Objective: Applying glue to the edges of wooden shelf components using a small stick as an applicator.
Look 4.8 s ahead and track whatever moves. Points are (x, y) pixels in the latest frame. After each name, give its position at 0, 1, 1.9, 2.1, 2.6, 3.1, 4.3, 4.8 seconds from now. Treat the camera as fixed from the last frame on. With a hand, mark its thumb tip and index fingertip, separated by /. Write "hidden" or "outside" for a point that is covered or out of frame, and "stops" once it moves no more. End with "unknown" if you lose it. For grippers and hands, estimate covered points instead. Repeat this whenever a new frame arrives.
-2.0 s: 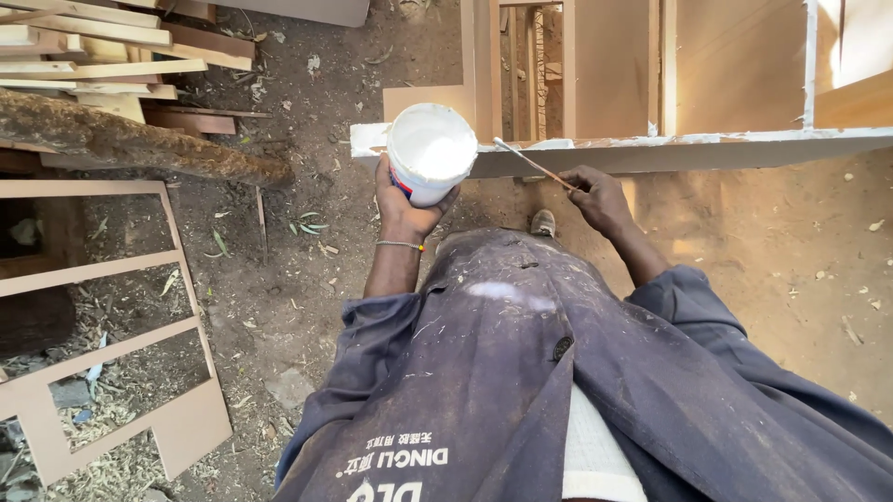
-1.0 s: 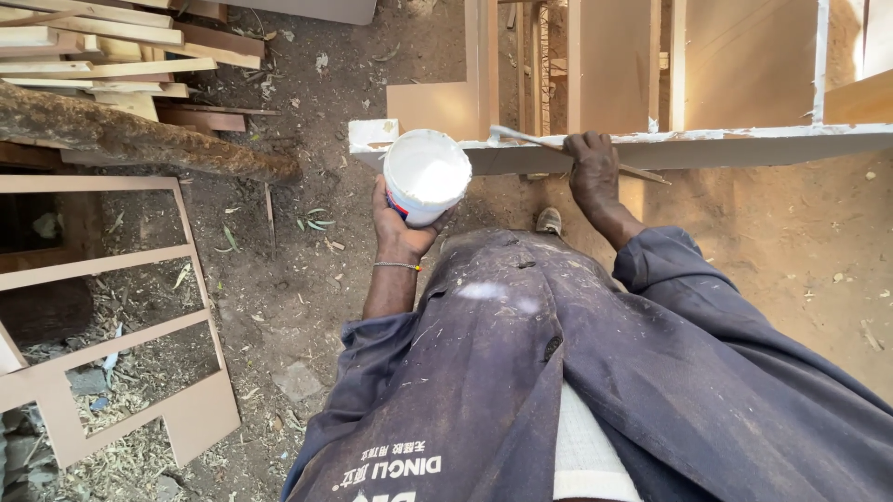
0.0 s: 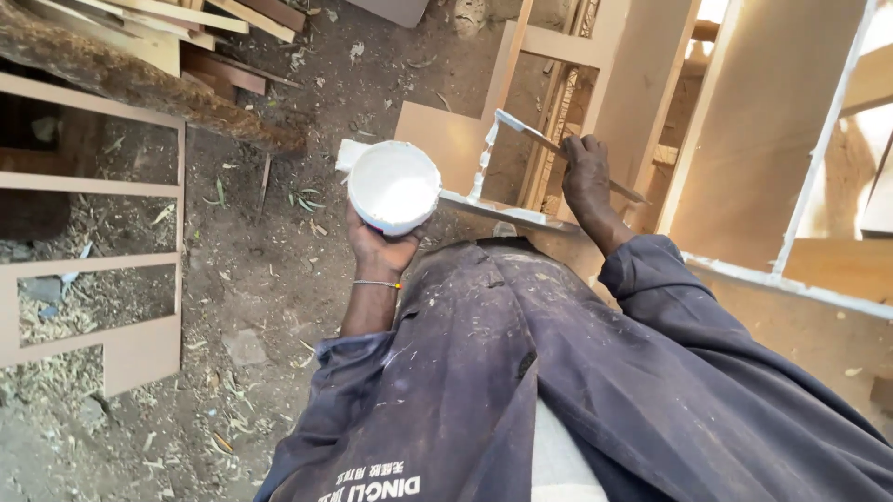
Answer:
white plastic glue tub: (393, 187) (400, 209) (390, 218) (393, 212) (421, 190) (431, 189) (457, 209) (468, 273)
thin wooden applicator stick: (567, 155) (576, 59) (592, 4) (569, 47) outside outside (558, 133) (546, 198)
left hand: (349, 191)/(383, 185) (356, 206)/(387, 200) (346, 213)/(374, 207) (351, 209)/(377, 202) (382, 179)/(405, 174) (392, 180)/(417, 176) (416, 202)/(440, 194) (426, 271)/(449, 252)
right hand: (569, 161)/(563, 153) (582, 77)/(578, 60) (592, 18)/(592, 3) (576, 59)/(571, 48) outside outside (560, 143)/(550, 129) (542, 198)/(529, 189)

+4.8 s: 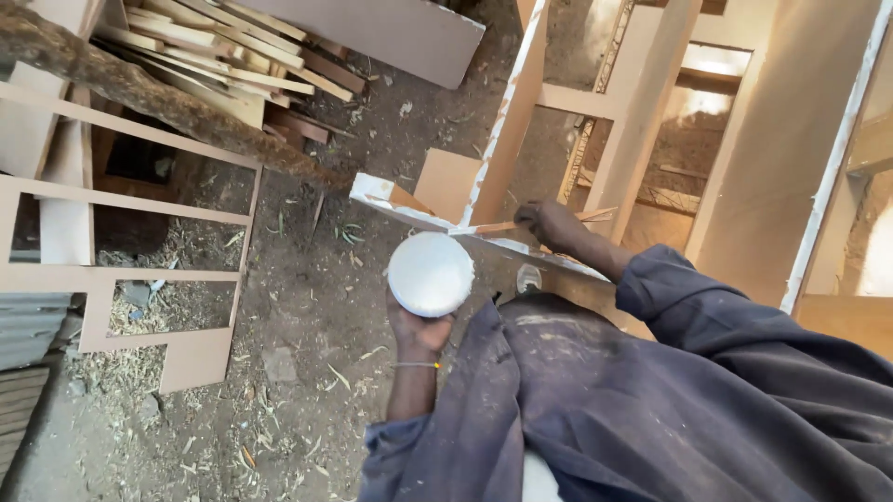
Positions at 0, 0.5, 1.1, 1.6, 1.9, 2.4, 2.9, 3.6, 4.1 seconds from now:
white plastic glue tub: (430, 275) (436, 369) (451, 312) (468, 267) (456, 258) (464, 240) (538, 211) (572, 193) (553, 213)
thin wooden applicator stick: (533, 223) (540, 150) (548, 151) (549, 132) (549, 144) (550, 164) (700, 177) (718, 236) (682, 210)
left hand: (389, 268)/(416, 256) (400, 383)/(426, 359) (423, 328)/(445, 309) (430, 274)/(455, 260) (417, 262)/(443, 251) (424, 244)/(452, 239) (490, 196)/(510, 206) (530, 171)/(555, 172) (520, 199)/(536, 203)
right hand: (529, 223)/(517, 214) (549, 149)/(542, 149) (557, 151)/(549, 149) (548, 134)/(544, 132) (552, 149)/(549, 144) (555, 174)/(549, 169) (674, 183)/(661, 187) (741, 239)/(720, 237) (694, 217)/(690, 204)

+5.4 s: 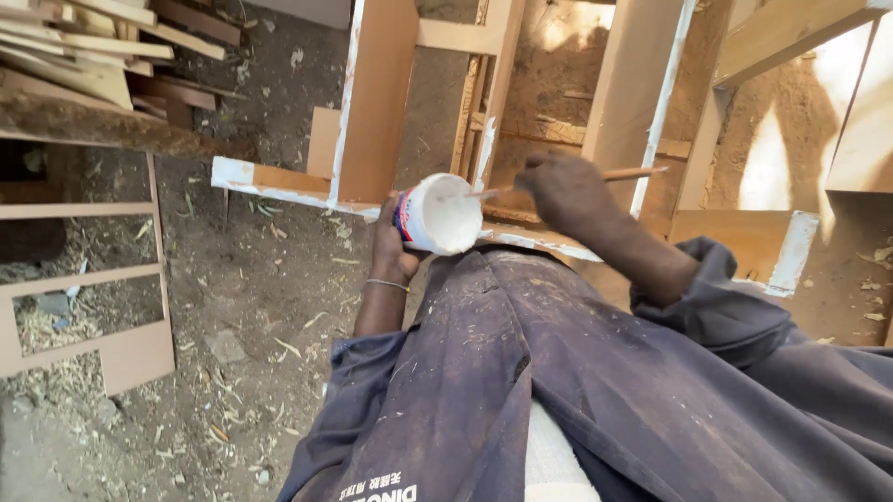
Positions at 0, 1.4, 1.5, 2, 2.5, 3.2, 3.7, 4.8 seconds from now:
white plastic glue tub: (440, 215) (412, 189) (413, 195) (418, 195) (417, 197) (423, 208) (427, 205) (433, 188)
thin wooden applicator stick: (558, 183) (575, 130) (577, 121) (567, 128) (577, 92) (584, 41) (572, 9) outside
left hand: (392, 192)/(413, 201) (376, 174)/(401, 169) (377, 176)/(402, 171) (381, 178)/(405, 170) (377, 181)/(404, 172) (382, 193)/(407, 186) (387, 192)/(410, 184) (389, 175)/(409, 169)
right hand: (528, 193)/(527, 194) (576, 131)/(574, 121) (578, 123)/(575, 113) (576, 127)/(569, 116) (587, 89)/(581, 78) (590, 51)/(586, 39) (571, 27)/(572, 12) (597, 16)/(589, 2)

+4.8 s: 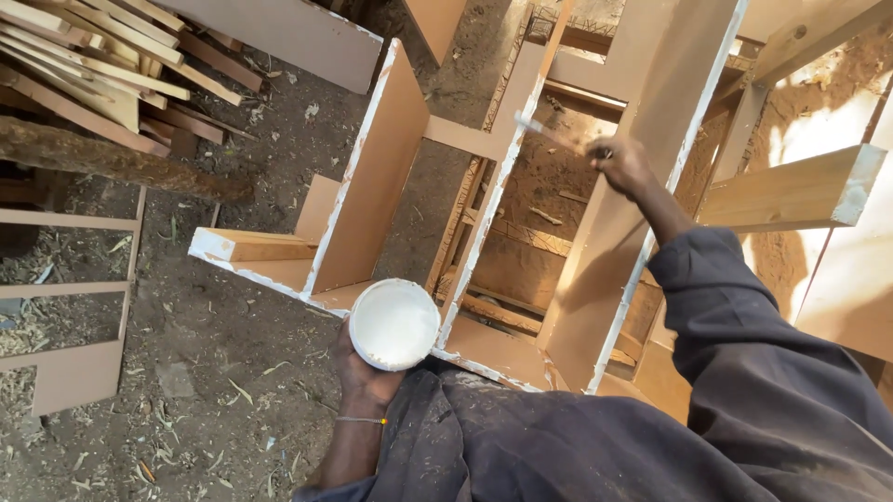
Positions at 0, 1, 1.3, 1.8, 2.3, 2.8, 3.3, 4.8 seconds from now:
white plastic glue tub: (393, 325) (398, 326) (397, 331) (402, 326) (408, 317) (410, 311) (409, 307) (407, 301)
thin wooden applicator stick: (583, 148) (608, 69) (616, 61) (638, 67) (633, 50) (600, 32) (678, 50) (653, 58)
left hand: (350, 310)/(374, 298) (354, 319)/(382, 302) (353, 321)/(384, 305) (357, 315)/(390, 299) (362, 306)/(394, 292) (365, 295)/(397, 285) (363, 291)/(398, 281) (362, 287)/(395, 279)
right hand: (585, 166)/(579, 153) (622, 80)/(612, 76) (627, 74)/(621, 64) (632, 63)/(622, 52) (629, 43)/(618, 35) (612, 46)/(604, 38) (663, 24)/outside (636, 34)/(630, 24)

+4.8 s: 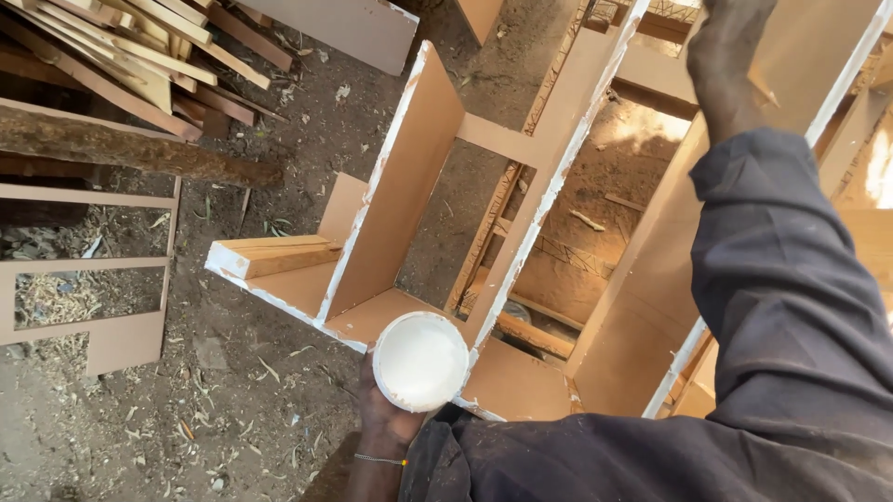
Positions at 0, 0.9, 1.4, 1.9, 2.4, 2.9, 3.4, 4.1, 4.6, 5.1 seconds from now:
white plastic glue tub: (420, 361) (426, 370) (435, 371) (435, 377) (408, 382) (386, 386) (370, 398) (355, 405) (362, 406) (351, 412)
thin wooden applicator stick: (748, 70) (689, 66) (656, 64) (600, 152) (603, 190) (545, 289) (569, 238) (560, 280) (535, 361) (516, 356)
left hand: (369, 348)/(409, 330) (376, 352)/(414, 336) (385, 351)/(415, 335) (389, 350)/(424, 338) (361, 352)/(399, 345) (341, 356)/(378, 350) (326, 370)/(362, 362) (306, 385)/(345, 374) (317, 381)/(354, 373) (307, 386)/(345, 379)

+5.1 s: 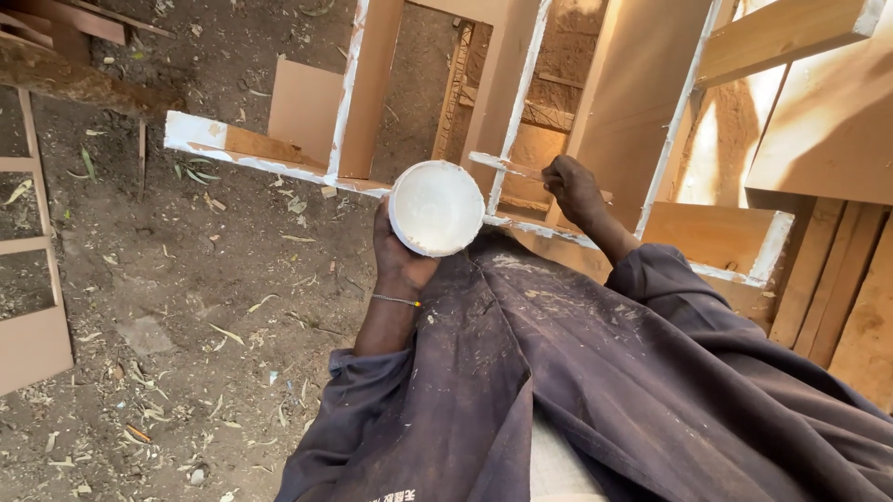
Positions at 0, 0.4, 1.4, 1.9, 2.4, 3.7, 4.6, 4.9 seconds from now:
white plastic glue tub: (435, 209) (427, 209) (396, 236) (382, 211) (432, 194) (593, 303) (657, 287) (758, 271)
thin wooden applicator stick: (539, 176) (557, 132) (588, 60) (604, 24) (570, 95) (639, 305) (710, 313) (736, 321)
left hand: (385, 188)/(418, 182) (376, 188)/(409, 181) (344, 228)/(374, 211) (334, 205)/(370, 193) (413, 168)/(444, 167) (569, 302)/(581, 289) (643, 285)/(651, 274) (752, 255)/(752, 254)
right hand: (544, 183)/(547, 175) (574, 142)/(573, 142) unknown

